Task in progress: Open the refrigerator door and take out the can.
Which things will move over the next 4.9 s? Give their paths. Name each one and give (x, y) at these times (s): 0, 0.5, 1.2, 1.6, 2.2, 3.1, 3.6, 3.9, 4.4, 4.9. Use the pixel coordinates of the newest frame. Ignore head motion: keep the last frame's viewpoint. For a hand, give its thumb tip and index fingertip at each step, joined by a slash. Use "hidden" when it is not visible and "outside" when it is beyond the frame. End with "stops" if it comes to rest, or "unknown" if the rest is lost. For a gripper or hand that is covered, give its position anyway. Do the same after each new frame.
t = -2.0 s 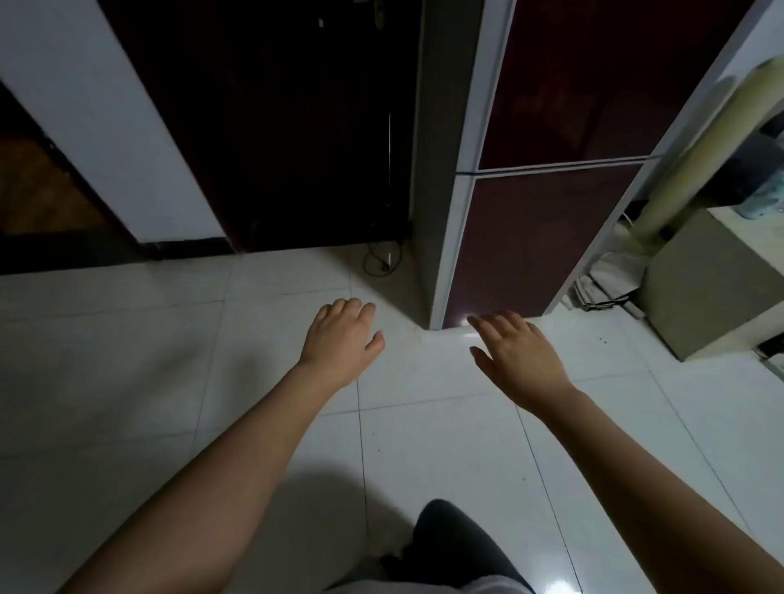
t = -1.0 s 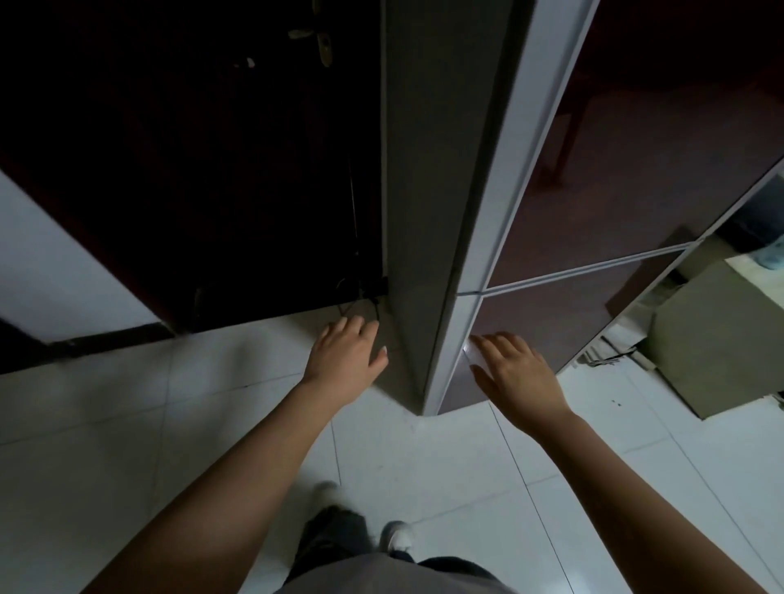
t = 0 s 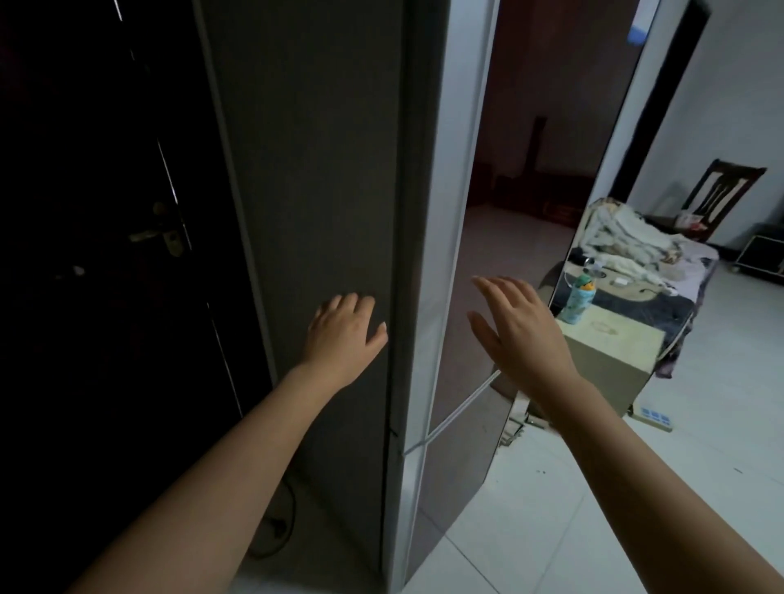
dark red upper refrigerator door: (527, 196) (520, 183) (529, 184) (582, 190) (729, 251) outside (781, 229) outside outside (557, 221)
left hand: (384, 317)/(372, 289) (393, 321)/(379, 267) (403, 331)/(392, 278) (465, 378)/(452, 319) (652, 467)/(645, 384) outside outside outside outside (725, 431)/(702, 392)
right hand: (469, 317)/(475, 278) (407, 273)/(470, 207) (398, 277)/(471, 211) (483, 309)/(556, 232) (721, 393)/outside outside outside outside outside outside

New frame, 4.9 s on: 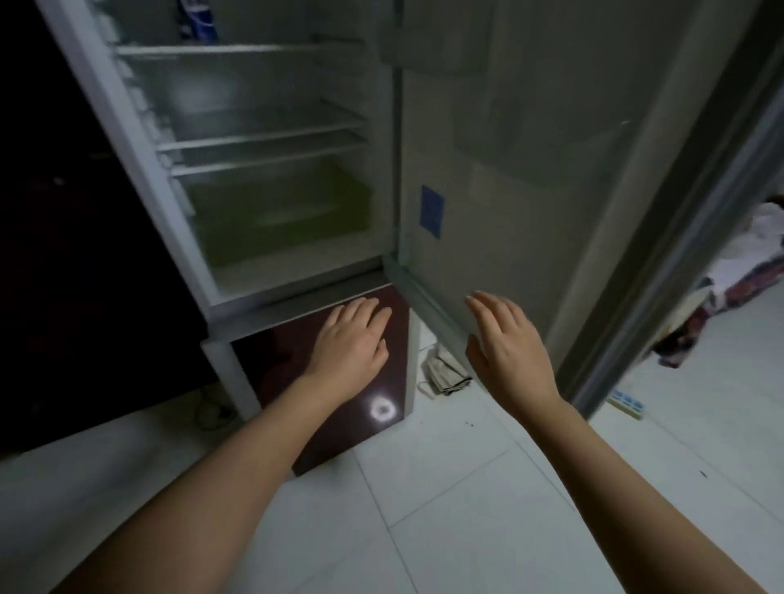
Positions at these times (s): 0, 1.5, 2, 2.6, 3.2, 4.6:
blue Pepsi can: (198, 20) (198, 20) (198, 20) (198, 20) outside (278, 101)
left hand: (381, 344)/(384, 309) (224, 151)/(216, 134) (225, 80)/(213, 53) (219, 75)/(207, 48) (220, 79)/(207, 49) (257, 148)/(270, 156)
right hand: (481, 343)/(474, 303) (290, 162)/(298, 134) (277, 73)/(282, 51) (225, 5)/outside (202, 5)/outside (278, 115)/(300, 92)

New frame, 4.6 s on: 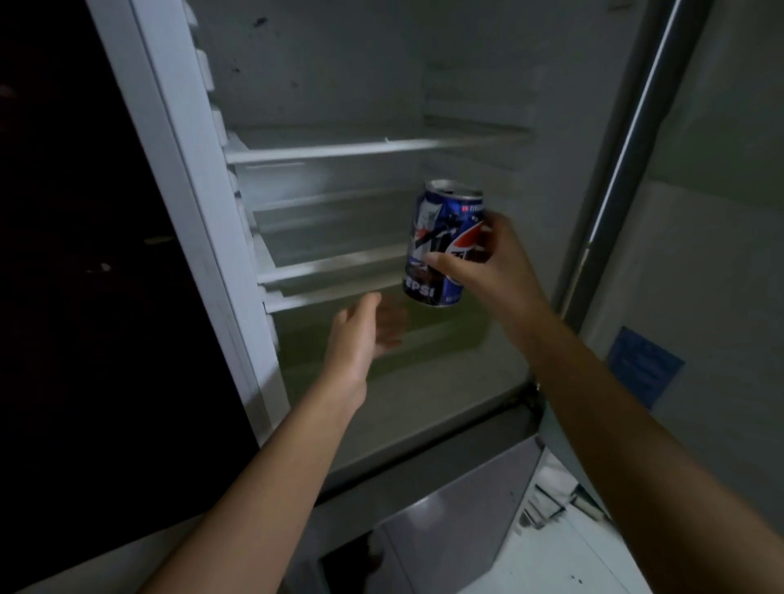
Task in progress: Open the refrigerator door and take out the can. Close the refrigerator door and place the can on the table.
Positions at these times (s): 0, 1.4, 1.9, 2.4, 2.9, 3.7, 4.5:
dark red upper refrigerator door: (704, 257) (704, 257) (704, 257) (704, 257) (704, 257) (704, 257) outside
blue Pepsi can: (443, 242) outside hidden hidden hidden hidden hidden
left hand: (376, 296)/(389, 300) outside unknown
right hand: (428, 257)/(459, 217) outside unknown

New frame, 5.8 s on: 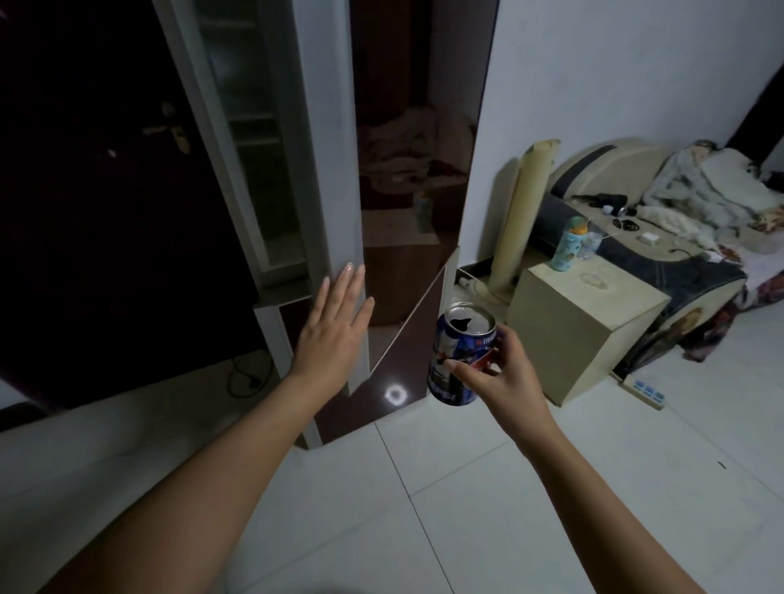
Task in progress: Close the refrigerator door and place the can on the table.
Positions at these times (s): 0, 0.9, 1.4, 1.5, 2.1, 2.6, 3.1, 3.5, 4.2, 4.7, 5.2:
dark red upper refrigerator door: (386, 165) (358, 127) (363, 130) (363, 132) (368, 145) (364, 175) (364, 175) (364, 175) hidden hidden hidden
blue Pepsi can: (462, 354) (335, 243) (303, 234) (301, 234) (292, 243) (326, 279) (452, 437) outside outside hidden hidden
left hand: (334, 337)/(361, 294) (250, 264)/(258, 226) (234, 247)/(250, 210) (234, 246)/(250, 209) (237, 251)/(252, 220) (307, 286)/(317, 292) (426, 408)/(437, 448) outside outside unknown
right hand: (447, 363)/(473, 320) (326, 255)/(343, 221) (290, 243)/(314, 214) (288, 243)/(313, 214) (277, 250)/(309, 225) (313, 288)/(344, 262) (429, 446)/(483, 414) outside unknown

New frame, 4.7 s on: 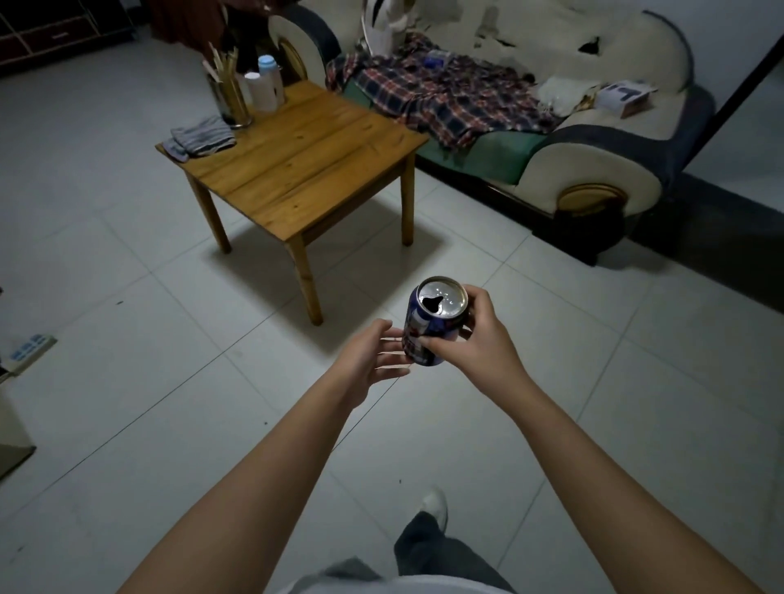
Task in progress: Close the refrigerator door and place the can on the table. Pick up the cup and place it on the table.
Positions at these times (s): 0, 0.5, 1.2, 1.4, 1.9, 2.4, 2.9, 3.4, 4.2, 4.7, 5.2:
blue Pepsi can: (435, 320) (468, 212) (416, 98) (400, 84) (363, 56) (339, 77) (328, 115) (329, 125) stops
left hand: (390, 325)/(409, 338) (429, 227)/(444, 238) (388, 119)/(400, 126) (374, 105)/(385, 110) (346, 79)/(355, 82) (328, 96)/(335, 98) (326, 129)/(323, 128) (327, 137)/(323, 133) (324, 135)/(320, 135) (306, 110)/(300, 111) (297, 70)/(281, 65)
right hand: (418, 339)/(446, 290) (459, 224)/(477, 187) (410, 106)/(419, 81) (395, 90)/(401, 67) (363, 61)/(356, 41) (339, 79)/(332, 66) (327, 117)/(326, 105) (326, 128)/(328, 116) (327, 130)/(328, 114) (328, 96)/(324, 80) (332, 60)/(316, 50)

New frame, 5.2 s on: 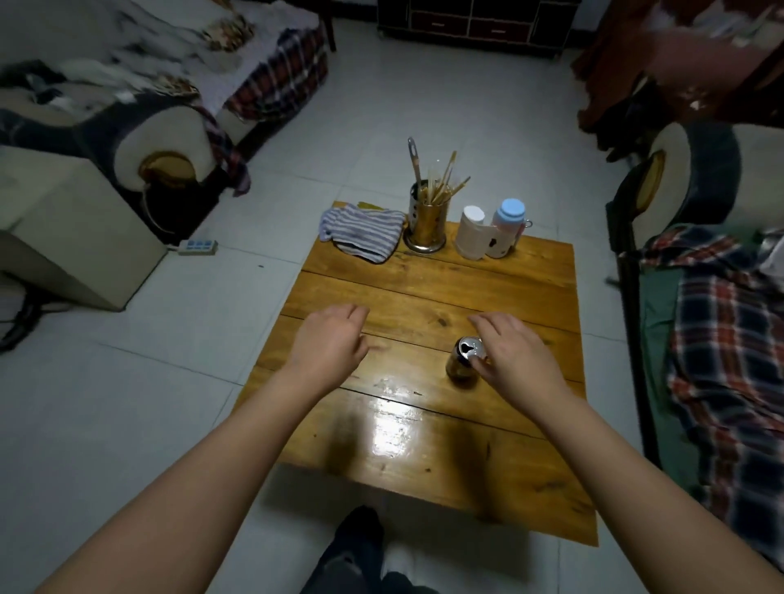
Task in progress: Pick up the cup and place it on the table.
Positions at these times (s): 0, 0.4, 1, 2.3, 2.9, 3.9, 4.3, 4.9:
left hand: (369, 329)/(370, 298) (272, 395)/(262, 360) outside outside outside outside outside outside
right hand: (469, 353)/(467, 313) (387, 388)/(382, 341) (149, 494)/(134, 439) outside outside outside outside outside/(12, 159)

